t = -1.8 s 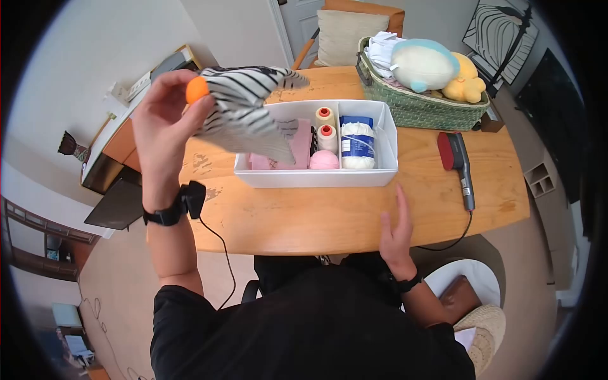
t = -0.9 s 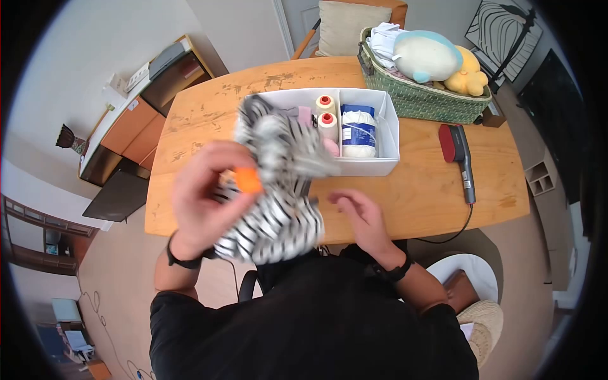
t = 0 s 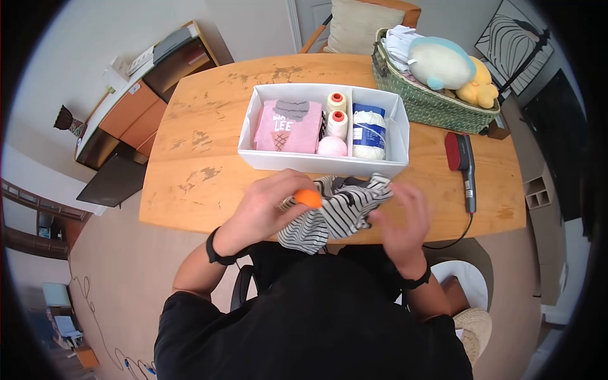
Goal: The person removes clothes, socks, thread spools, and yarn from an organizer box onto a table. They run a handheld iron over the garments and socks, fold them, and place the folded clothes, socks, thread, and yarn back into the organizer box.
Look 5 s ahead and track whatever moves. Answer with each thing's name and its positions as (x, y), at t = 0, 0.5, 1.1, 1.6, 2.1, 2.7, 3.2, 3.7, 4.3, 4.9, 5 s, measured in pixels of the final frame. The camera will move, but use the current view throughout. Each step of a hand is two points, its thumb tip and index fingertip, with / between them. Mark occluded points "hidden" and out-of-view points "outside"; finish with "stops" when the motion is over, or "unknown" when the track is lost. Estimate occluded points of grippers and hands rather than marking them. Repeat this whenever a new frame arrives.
thin-striped garment with orange tip: (331, 211) (335, 214) (331, 216) (325, 215) (327, 216) (345, 220) (333, 251) (350, 235) (348, 231) stops
light pink ice-cream shirt: (288, 126) (288, 126) (288, 126) (294, 126) (288, 94) (276, 207) (316, 212) (334, 197) (332, 200) (334, 197) (337, 195)
grey burger-print shirt: hidden hidden hidden hidden (294, 129) (294, 129) (294, 129) (294, 129) (292, 128) (269, 99) (301, 154)
left hand: (310, 206)/(313, 188) (333, 213)/(340, 200) (339, 197)/(345, 187) (280, 134)/(277, 128) (266, 76)/(265, 73) (215, 125)/(218, 114) (307, 193)/(311, 186) (288, 125)/(283, 116) (280, 129)/(277, 125) (239, 62)/(239, 58) (274, 114)/(278, 113)
right hand: (379, 201)/(401, 179) (328, 220)/(340, 190) (339, 205)/(349, 187) (342, 202)/(351, 191) (343, 203)/(352, 189) (349, 216)/(355, 198) (343, 214)/(336, 199) (401, 192)/(389, 184) (383, 198)/(377, 187) (374, 198)/(370, 189) (372, 197)/(370, 188)

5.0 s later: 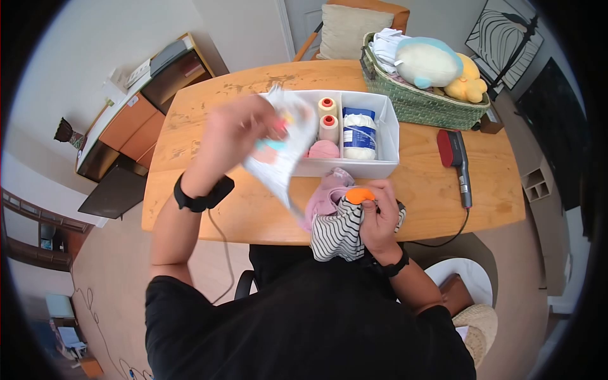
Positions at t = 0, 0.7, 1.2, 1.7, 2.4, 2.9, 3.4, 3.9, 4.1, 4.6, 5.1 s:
thin-striped garment with orange tip: (339, 231) (356, 211) (338, 238) (342, 241) (340, 239) (334, 253) (340, 246) (343, 248) (344, 248) (345, 247) (343, 260)
light pink ice-cream shirt: (328, 195) (334, 191) (297, 229) (300, 227) (300, 226) (299, 229) (297, 231) (299, 233) (299, 232) (299, 233) hidden
grey burger-print shirt: (280, 152) (296, 249) (318, 197) (329, 199) (325, 199) (312, 235) (327, 220) (336, 223) (336, 224) (337, 223) (322, 253)
bright pink garment: (285, 134) (285, 134) (285, 134) (287, 134) (273, 118) (300, 221) (319, 186) (325, 187) (326, 187) (324, 187) (293, 245)
dark navy printed shirt: hidden hidden hidden hidden (285, 138) (285, 138) (285, 138) (298, 138) (298, 137) (273, 46) (335, 200)
left hand: (264, 121)/(268, 120) (299, 180)/(296, 176) (323, 137)/(324, 134) (275, 139)/(270, 136) (229, 74)/(225, 76) (315, 173)/(315, 166) (285, 142)/(275, 136) (282, 146)/(277, 142) (280, 142)/(275, 140) (204, 38)/(207, 38) (320, 212)/(322, 203)
right hand: (363, 196)/(361, 188) (353, 218)/(347, 201) (344, 186)/(341, 175) (359, 190)/(356, 179) (351, 191)/(356, 180) (331, 211)/(333, 196) (364, 192)/(362, 181) (362, 200)/(360, 189) (362, 199)/(360, 188) (353, 197)/(358, 186) (328, 218)/(326, 185)

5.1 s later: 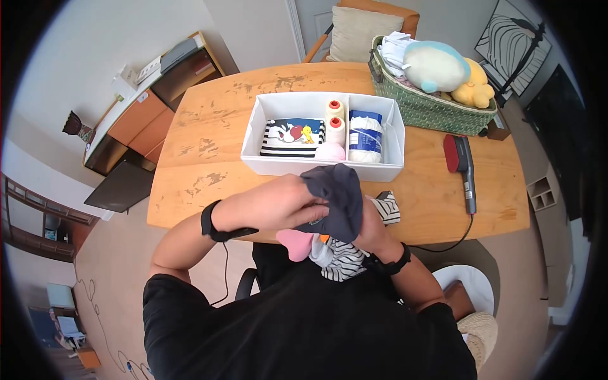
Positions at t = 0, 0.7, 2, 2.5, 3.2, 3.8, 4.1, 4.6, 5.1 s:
thin-striped garment with orange tip: (344, 260) (351, 253) (338, 252) (314, 265) (240, 213) (299, 221) stops
grey burger-print shirt: (321, 252) (338, 240) (318, 238) hidden hidden hidden hidden hidden hidden
bright pink garment: (295, 243) (320, 210) (302, 227) hidden hidden (267, 183) stops
dark navy printed shirt: (334, 199) (368, 184) (351, 190) (306, 184) (178, 186) (359, 181) stops
bold-striped cartoon shirt: (293, 137) (296, 139) (269, 175) (259, 197) (274, 194) (282, 192) (285, 172) (292, 160) (303, 169)
white organizer box: (323, 137) (323, 137) (323, 137) (323, 137) (323, 137) (309, 129) (301, 109) (313, 96) (312, 95)
left hand: (323, 212)/(325, 203) (293, 151)/(291, 140) (247, 139)/(252, 138) (309, 252)/(278, 162) (146, 208)/(177, 153) (303, 218)/(333, 208) (309, 193)/(336, 181) (318, 179)/(348, 165) (300, 97)/(295, 79)
right hand: (330, 218)/(329, 186) (375, 203)/(387, 182) (357, 197)/(355, 165) (308, 192)/(303, 157) (277, 204)/(266, 177) (359, 168)/(368, 139) (350, 130)/(362, 123) (361, 116)/(374, 111) (366, 105)/(374, 93)

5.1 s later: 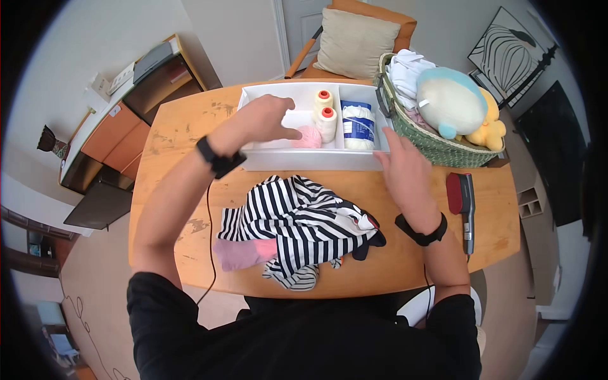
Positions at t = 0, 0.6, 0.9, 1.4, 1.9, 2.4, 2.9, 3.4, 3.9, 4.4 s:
pink yarn ball: (307, 137) (236, 77) (230, 162) (230, 159) (230, 160) (233, 159) stops
white thread spool: (327, 123) (321, 122) (256, 84) (229, 135) stops
cream thread spool: (323, 99) (323, 99) (323, 99) (323, 99) (313, 113) (315, 114) (302, 120) (213, 89) (232, 113) (232, 111)
left hand: (297, 139)/(288, 111) (243, 103)/(234, 74) (235, 175)/(224, 152) (232, 174)/(222, 156) (232, 173)/(224, 155) (232, 175)/(224, 158) (232, 174)/(223, 157) (232, 174)/(224, 156) (235, 176)/(224, 156) (239, 171)/(229, 136)
right hand: (377, 155)/(387, 140) (331, 120)/(334, 114) (262, 89)/(270, 70) (233, 138)/(231, 126) (321, 101)/(313, 94) (326, 100)/(327, 98) (305, 119)/(298, 103) (215, 87)/(217, 70) (229, 112)/(234, 102) (373, 177)/(375, 159)

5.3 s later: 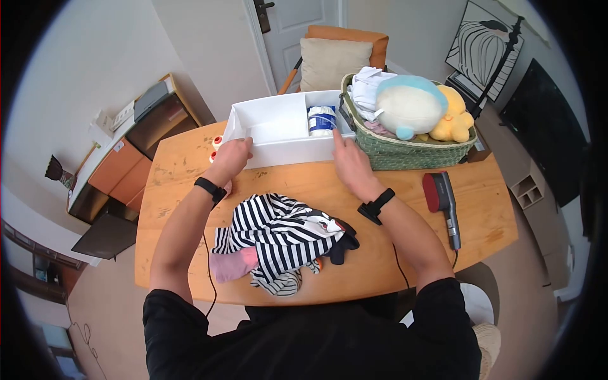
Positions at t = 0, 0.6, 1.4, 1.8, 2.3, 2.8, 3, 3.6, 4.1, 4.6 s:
thin-striped garment with orange tip: (279, 283) (279, 283) (279, 283) (279, 283) (279, 283) (277, 286) (261, 276) stops
light pink ice-cream shirt: (226, 266) (226, 266) (226, 266) (226, 266) (226, 266) (215, 259) (216, 258) stops
bright pink garment: (249, 257) (249, 257) (249, 257) (249, 257) (249, 257) (252, 259) (249, 257) (242, 250) (235, 244) (235, 244)
dark navy printed shirt: (343, 243) (343, 243) (343, 243) (343, 243) (343, 243) (334, 266) (320, 271) (334, 241) stops
pink yarn ball: (226, 187) (226, 187) (226, 187) (211, 178) (211, 161) stops
white yarn skein with blue label: (322, 121) (322, 121) (322, 121) (322, 121) (322, 121) (322, 121) (322, 121) (316, 116) (223, 170) (181, 141)
left hand: (248, 154)/(245, 149) (221, 147)/(220, 139) (210, 161)/(203, 153) (216, 189)/(205, 175) (209, 177)/(195, 157) (267, 275)/(248, 220) (261, 257)/(247, 213) (259, 273)/(236, 221) (227, 206)/(196, 167) (190, 148)/(182, 132)
right hand: (337, 153)/(338, 132) (348, 196)/(345, 176) (346, 211)/(343, 198) (347, 212)/(344, 199) (349, 190)/(348, 184) (293, 258)/(300, 212) (283, 257)/(289, 213) (312, 122)/(329, 105) (228, 189)/(224, 140) (276, 161)/(273, 136)

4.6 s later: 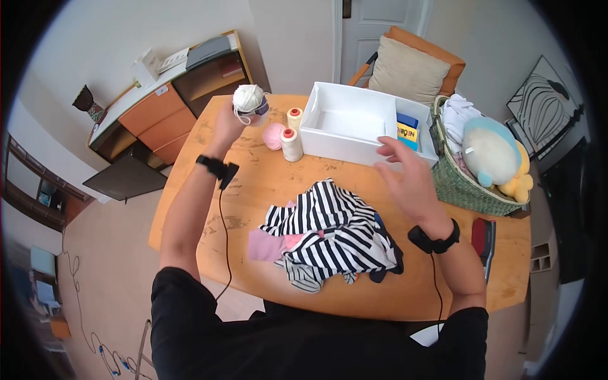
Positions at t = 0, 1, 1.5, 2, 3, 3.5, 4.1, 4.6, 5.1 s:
white yarn skein with blue label: (250, 104) (281, 104) (286, 105) (290, 104) (290, 104) (285, 107) (294, 139) stops
yellow socks: (407, 132) (401, 128) (423, 173) (438, 246) (443, 253) stops
dark blue socks: (407, 121) (414, 145) (418, 158) (437, 233) (427, 240) stops
teal sock: (408, 143) (413, 182) (415, 203) (421, 269) (431, 276) (429, 277) (430, 282) (429, 299) (398, 301)
teal sock: (408, 143) (413, 182) (415, 203) (421, 269) (429, 276) (427, 277) (428, 281) (422, 300) (384, 291)
left hand: (259, 115)/(252, 94) (279, 115)/(278, 104) (279, 121)/(276, 106) (294, 184)/(291, 162) (277, 99)/(271, 86) (284, 121)/(274, 107) (375, 305)/(384, 302) (410, 306)/(420, 299) (365, 306)/(364, 299)
right hand: (376, 170)/(379, 140) (399, 150)/(400, 125) (421, 200)/(426, 155) (423, 267)/(442, 236) (432, 280)/(454, 267) (433, 279)/(448, 268) (436, 289)/(441, 283) (433, 304)/(438, 301) (418, 296)/(422, 292)

